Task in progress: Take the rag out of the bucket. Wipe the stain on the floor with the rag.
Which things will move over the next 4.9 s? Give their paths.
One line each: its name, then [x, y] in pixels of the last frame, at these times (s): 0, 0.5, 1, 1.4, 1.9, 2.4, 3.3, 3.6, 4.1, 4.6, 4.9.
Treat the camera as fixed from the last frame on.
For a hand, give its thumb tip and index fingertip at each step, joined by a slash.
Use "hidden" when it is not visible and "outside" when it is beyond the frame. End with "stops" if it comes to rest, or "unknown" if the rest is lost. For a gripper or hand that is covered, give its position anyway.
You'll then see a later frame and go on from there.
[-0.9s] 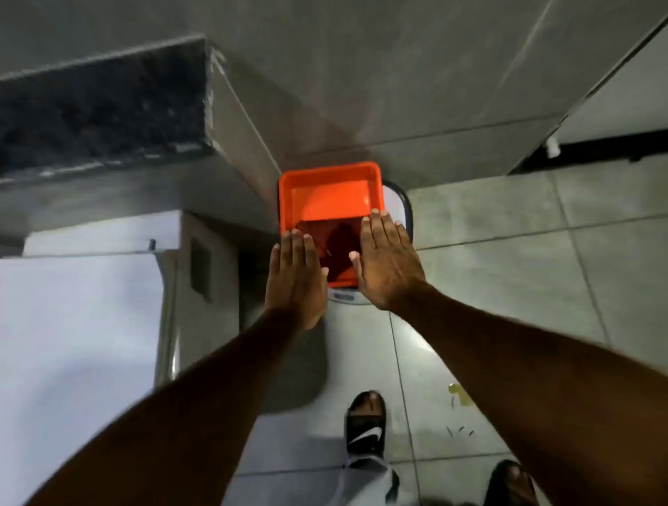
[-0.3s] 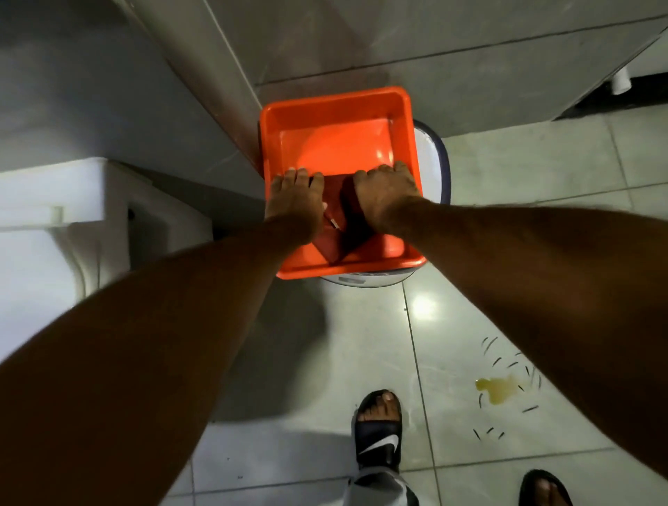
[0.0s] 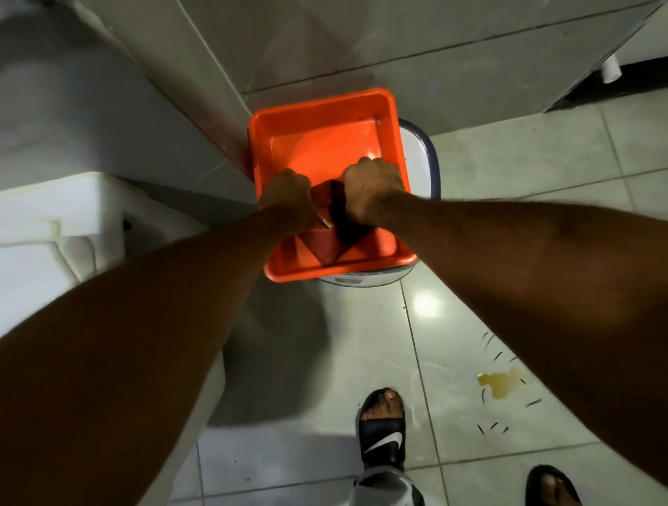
dark red cloth rag: [332, 219] [413, 246] [657, 405] [603, 417] [559, 379] [518, 386] [501, 350] [513, 361] [521, 390] [555, 392] [492, 368]
left hand: [317, 208]/[300, 194] [374, 246]/[382, 221] [634, 382]/[637, 366] [517, 374]/[510, 331] [449, 383]/[467, 328] [447, 381]/[467, 328] [449, 380]/[461, 322] stops
right hand: [351, 195]/[355, 180] [440, 246]/[458, 224] [651, 409]/[639, 392] [605, 426]/[604, 401] [577, 394]/[581, 371] [494, 405]/[497, 365] [475, 374]/[477, 335] [489, 383]/[490, 344] [496, 413]/[498, 372] [531, 405]/[533, 372] [473, 390]/[473, 353]

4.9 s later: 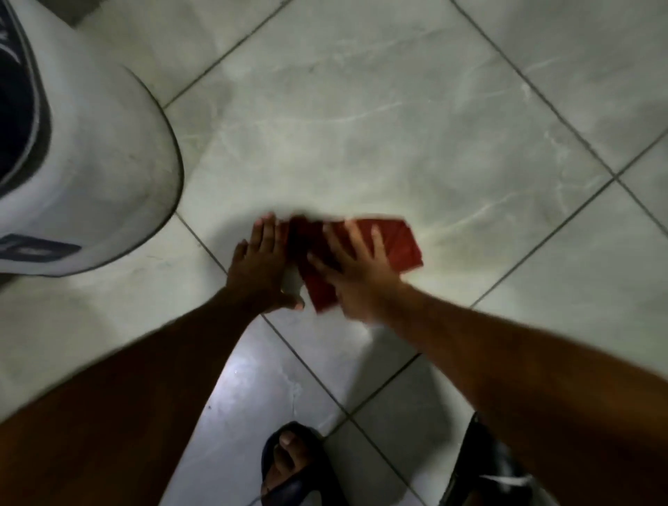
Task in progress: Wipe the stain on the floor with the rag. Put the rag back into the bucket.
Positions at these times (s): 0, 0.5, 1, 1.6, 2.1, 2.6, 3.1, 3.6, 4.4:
dark red cloth rag: [350, 256] [363, 221] [374, 226] [372, 240] [391, 232] [368, 241] hidden hidden hidden
left hand: [302, 305]/[277, 219] [303, 305]/[276, 218] [302, 305]/[277, 220] [303, 306]/[283, 230] [303, 303]/[282, 230] [403, 320]/[406, 289] unknown
right hand: [341, 297]/[312, 250] [344, 262]/[326, 211] [360, 268]/[334, 212] [391, 278]/[379, 239] [384, 268]/[396, 232] [381, 253]/[413, 256] unknown

